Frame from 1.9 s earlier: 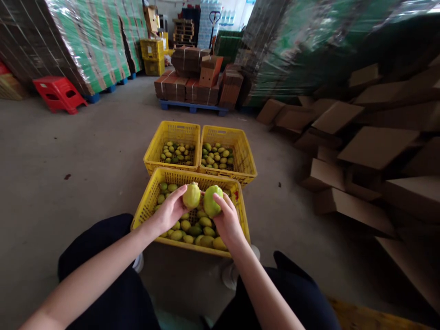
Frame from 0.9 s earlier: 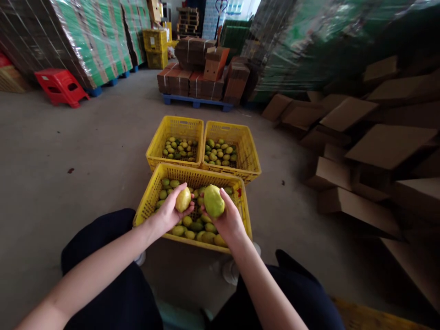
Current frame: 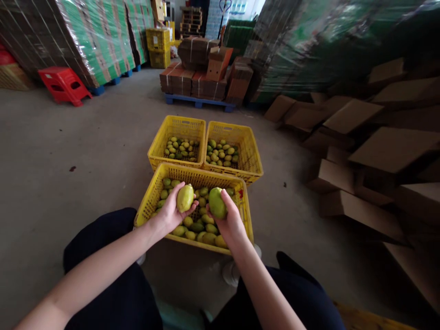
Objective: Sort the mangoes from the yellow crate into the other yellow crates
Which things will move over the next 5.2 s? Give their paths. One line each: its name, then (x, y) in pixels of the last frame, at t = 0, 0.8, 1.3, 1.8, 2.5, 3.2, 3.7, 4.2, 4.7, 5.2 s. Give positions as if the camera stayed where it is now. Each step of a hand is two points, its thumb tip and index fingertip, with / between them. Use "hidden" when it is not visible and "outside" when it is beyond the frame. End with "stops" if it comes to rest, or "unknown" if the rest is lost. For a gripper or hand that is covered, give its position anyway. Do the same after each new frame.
small yellow mango: (185, 198) (182, 196) (184, 198) (184, 199) (189, 195) (192, 188) (198, 196) (198, 186) (192, 187) (196, 187)
large green mango: (218, 203) (218, 208) (212, 207) (212, 206) (211, 204) (219, 192) (218, 195) (215, 193) (209, 193) (211, 193)
left hand: (184, 184)/(190, 190) (184, 182)/(185, 189) (183, 184)/(192, 188) (183, 185)/(193, 189) (184, 187)/(196, 194) (201, 197)/(193, 175) (202, 207)/(205, 182) (195, 187)/(195, 177) (194, 185)/(196, 181) (193, 184)/(194, 184)
right hand: (221, 189)/(216, 193) (220, 191)/(215, 196) (215, 190)/(209, 196) (217, 189)/(209, 193) (214, 195)/(209, 196) (209, 199)/(222, 182) (215, 202)/(221, 187) (213, 196)/(219, 187) (213, 195)/(214, 189) (214, 192)/(211, 188)

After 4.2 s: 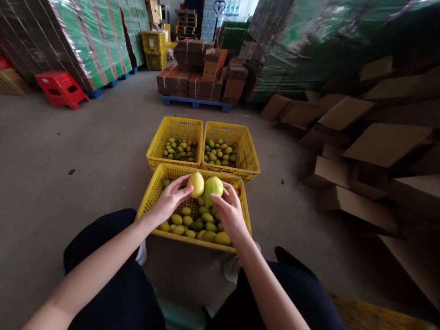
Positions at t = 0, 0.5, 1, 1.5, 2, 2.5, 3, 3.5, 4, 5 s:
left hand: (193, 186)/(194, 176) (192, 184)/(194, 180) (192, 183)/(192, 182) (192, 183)/(193, 181) (196, 187)/(198, 187) (193, 187)/(194, 187) (195, 189)/(193, 189) (203, 201)/(197, 184) (203, 201)/(199, 184) (190, 171)/(198, 168)
right hand: (211, 193)/(217, 185) (210, 192)/(212, 187) (211, 189)/(209, 186) (216, 189)/(213, 190) (219, 190)/(213, 190) (220, 189)/(215, 191) (222, 188)/(216, 192) (214, 198)/(222, 186) (214, 201)/(225, 187) (227, 184)/(223, 175)

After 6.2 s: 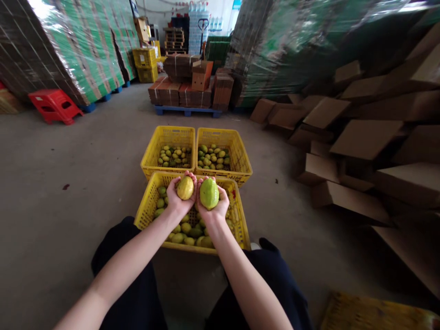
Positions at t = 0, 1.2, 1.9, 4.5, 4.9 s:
small yellow mango: (185, 187) (184, 217) hidden hidden hidden
large green mango: (209, 193) (232, 213) (205, 247) hidden hidden
left hand: (182, 178)/(185, 171) (185, 191)/(188, 191) (164, 208)/(164, 198) (181, 221)/(178, 217) (188, 203)/(189, 192)
right hand: (213, 185)/(213, 178) (235, 207)/(231, 196) (199, 231)/(195, 231) (201, 224)/(201, 223) (210, 204)/(206, 204)

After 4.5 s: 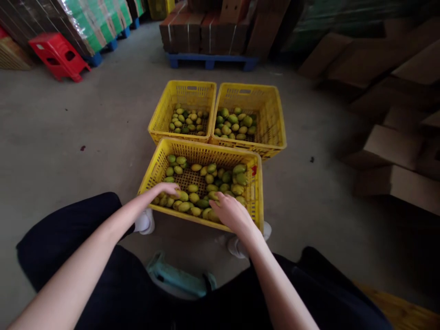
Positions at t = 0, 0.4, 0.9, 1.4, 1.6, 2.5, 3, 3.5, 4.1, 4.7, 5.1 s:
smooth yellow-green mango: hidden (218, 191) (277, 181) (282, 186) (272, 188) (255, 181) (236, 191) (222, 188) (227, 178) (205, 183) (212, 187)
large bumpy yellow mango: hidden hidden hidden hidden hidden (203, 172) (205, 178) (197, 169) (196, 187) (180, 173) (189, 179)
left hand: (189, 194)/(186, 189) (196, 177)/(199, 164) (197, 190)/(197, 193) (201, 199)/(201, 195) (199, 197)/(199, 194) (190, 161)/(207, 165) (204, 181)/(206, 169) (193, 172)/(197, 160) (191, 202)/(207, 168) (180, 156)/(189, 167) (188, 157)/(192, 184)
right hand: (211, 201)/(211, 199) (224, 181)/(219, 181) (286, 173)/(280, 168) (294, 176)/(287, 171) (283, 178)/(278, 174) (267, 166)/(256, 163) (239, 174)/(237, 172) (230, 174)/(220, 181) (238, 177)/(227, 167) (210, 176)/(210, 170) (218, 166)/(209, 181)

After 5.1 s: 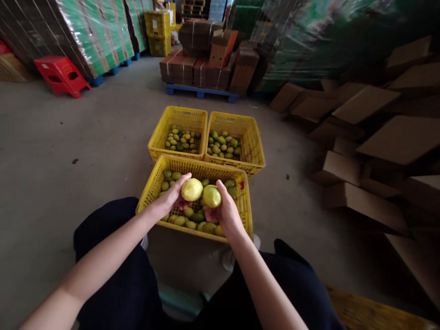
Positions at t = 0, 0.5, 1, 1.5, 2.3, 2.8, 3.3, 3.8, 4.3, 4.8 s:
smooth yellow-green mango: (212, 196) (212, 192) (223, 182) (216, 184) hidden hidden (191, 187) (186, 186) stops
large bumpy yellow mango: (192, 190) (193, 185) (201, 179) (197, 179) (201, 191) (205, 200) (208, 193) (205, 193) (212, 190) (213, 194)
left hand: (192, 172)/(194, 194) (192, 169)/(201, 180) (202, 187)/(201, 168) (195, 171)/(202, 173) (194, 182)/(205, 179) (192, 177)/(204, 177) (186, 173)/(195, 174) (179, 173)/(198, 180) (181, 169)/(189, 171) (185, 175)/(195, 175)
right hand: (217, 179)/(209, 192) (214, 177)/(209, 188) (219, 186)/(226, 173) (220, 182)/(221, 167) (192, 192)/(197, 187) (196, 201)/(197, 188) (196, 193)/(207, 188) (199, 197)/(205, 179) (211, 180)/(210, 179) (216, 180)/(207, 188)

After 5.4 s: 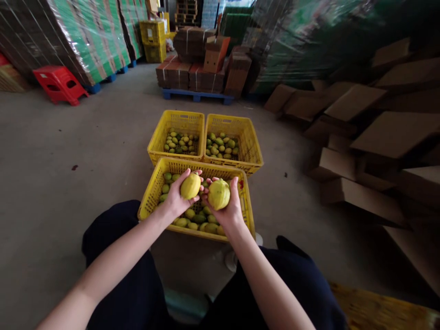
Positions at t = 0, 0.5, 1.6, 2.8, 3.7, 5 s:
smooth yellow-green mango: (190, 186) (188, 188) (189, 185) (187, 181) (203, 179) (191, 183)
large bumpy yellow mango: (219, 194) (219, 193) (215, 192) (214, 190) (223, 180) (215, 191)
left hand: (190, 170)/(199, 170) (189, 174)/(195, 176) (186, 174)/(194, 174) (182, 177)/(198, 180) (201, 190)/(197, 171) (191, 174)/(199, 175)
right hand: (231, 174)/(215, 180) (226, 176)/(217, 181) (221, 182)/(214, 178) (219, 183)/(209, 185) (218, 189)/(224, 172) (220, 180)/(216, 185)

